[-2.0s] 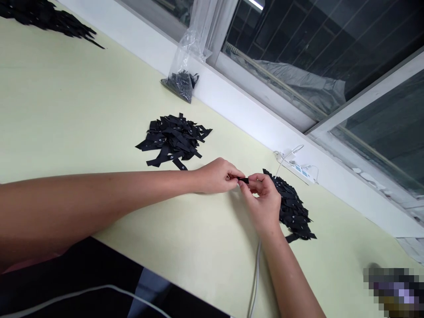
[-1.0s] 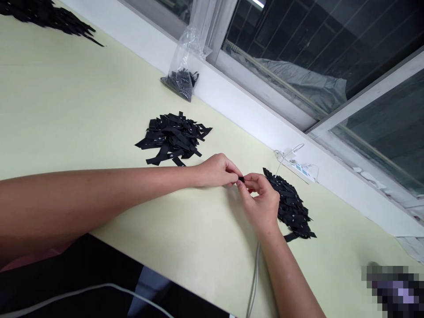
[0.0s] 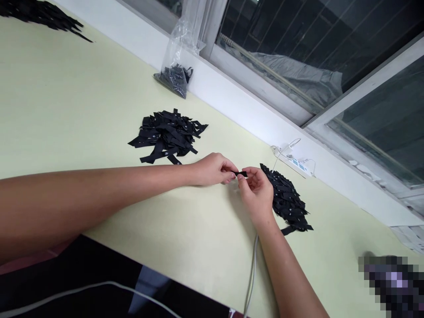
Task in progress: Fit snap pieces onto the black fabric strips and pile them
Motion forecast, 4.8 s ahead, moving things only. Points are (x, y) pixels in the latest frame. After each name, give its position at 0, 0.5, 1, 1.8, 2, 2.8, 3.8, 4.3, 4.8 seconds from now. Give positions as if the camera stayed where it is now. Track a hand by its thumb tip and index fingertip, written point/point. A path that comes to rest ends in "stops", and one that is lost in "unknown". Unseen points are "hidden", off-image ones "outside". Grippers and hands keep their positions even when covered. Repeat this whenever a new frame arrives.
black fabric strip: (241, 174) (237, 174) (236, 176) (235, 175) (234, 175) (251, 173) (237, 171) stops
left hand: (234, 178)/(239, 177) (230, 175)/(234, 176) (230, 175)/(234, 178) (232, 172)/(232, 175) (232, 170)/(231, 174) (236, 165)/(237, 164) (235, 173)/(237, 174) stops
right hand: (239, 177)/(242, 173) (234, 176)/(233, 175) (234, 176)/(237, 177) (236, 176)/(234, 181) (234, 178)/(232, 181) (247, 173)/(248, 176) (241, 174)/(245, 171) (239, 175)/(242, 171) (238, 175)/(241, 171)

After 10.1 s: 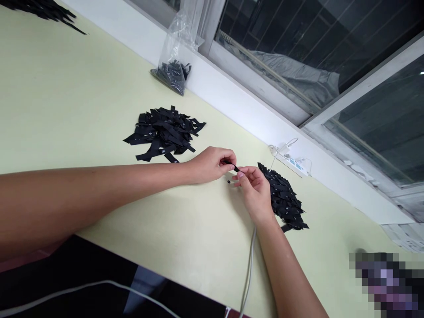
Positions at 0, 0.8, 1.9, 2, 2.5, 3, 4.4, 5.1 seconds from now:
black fabric strip: (234, 166) (231, 162) (230, 165) (230, 165) (230, 167) (230, 167) (230, 176) (230, 176)
left hand: (233, 167)/(234, 168) (231, 162)/(230, 164) (229, 166)/(229, 166) (229, 166)/(229, 167) (229, 168)/(229, 169) (228, 167)/(229, 169) (231, 177)/(233, 179) (232, 178)/(232, 176)
right hand: (239, 172)/(239, 171) (233, 184)/(230, 183) (234, 187)/(229, 187) (235, 189)/(231, 190) (236, 191)/(231, 191) (237, 189)/(237, 188) (234, 177)/(242, 177) (233, 176)/(241, 177)

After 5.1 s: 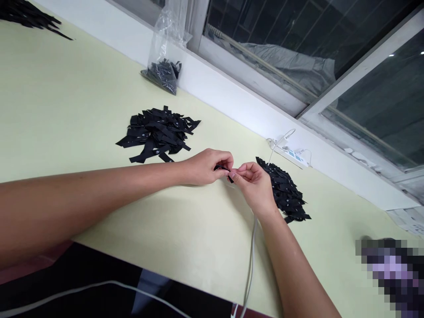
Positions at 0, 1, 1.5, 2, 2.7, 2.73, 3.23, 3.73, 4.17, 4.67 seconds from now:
black fabric strip: (227, 172) (225, 170) (224, 171) (228, 169) (227, 166) (227, 165) (232, 165) hidden hidden hidden
left hand: (229, 174)/(229, 172) (227, 173)/(226, 174) (228, 174)/(228, 174) (228, 172)/(229, 173) (230, 167)/(226, 166) (230, 167)/(226, 166) (223, 167)/(228, 162) (221, 160)/(225, 157) (180, 115)/(189, 113) (178, 146)/(181, 146)

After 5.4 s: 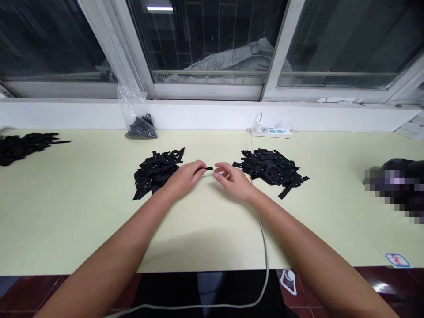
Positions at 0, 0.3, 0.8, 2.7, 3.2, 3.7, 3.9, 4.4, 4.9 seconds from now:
black fabric strip: (207, 169) (212, 178) (214, 180) (218, 176) (218, 176) (222, 174) stops
black fabric strip: hidden hidden (208, 182) (192, 174) stops
left hand: (205, 170)/(205, 171) (217, 179)/(216, 174) (221, 183)/(218, 177) unknown
right hand: (217, 176)/(215, 171) (217, 179)/(216, 180) (218, 179)/(218, 177) (225, 174)/(223, 172) (225, 177)/(223, 175) (222, 174)/(224, 172) (221, 173)/(224, 171) (223, 170)/(228, 166) (220, 169)/(222, 172)

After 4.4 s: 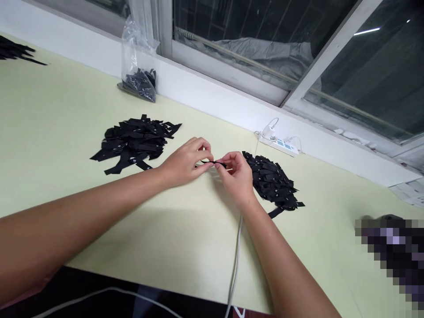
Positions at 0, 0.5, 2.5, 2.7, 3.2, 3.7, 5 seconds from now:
black fabric strip: (214, 163) (214, 166) hidden hidden (212, 166) (210, 169) (209, 180)
left hand: (211, 162)/(214, 162) (211, 166)/(210, 170) unknown
right hand: (216, 163)/(223, 161) (213, 160)/(213, 165) (208, 170)/(206, 168) (209, 169)/(207, 166) (215, 168)/(212, 167) (213, 170)/(212, 173) (233, 161)/(229, 182)

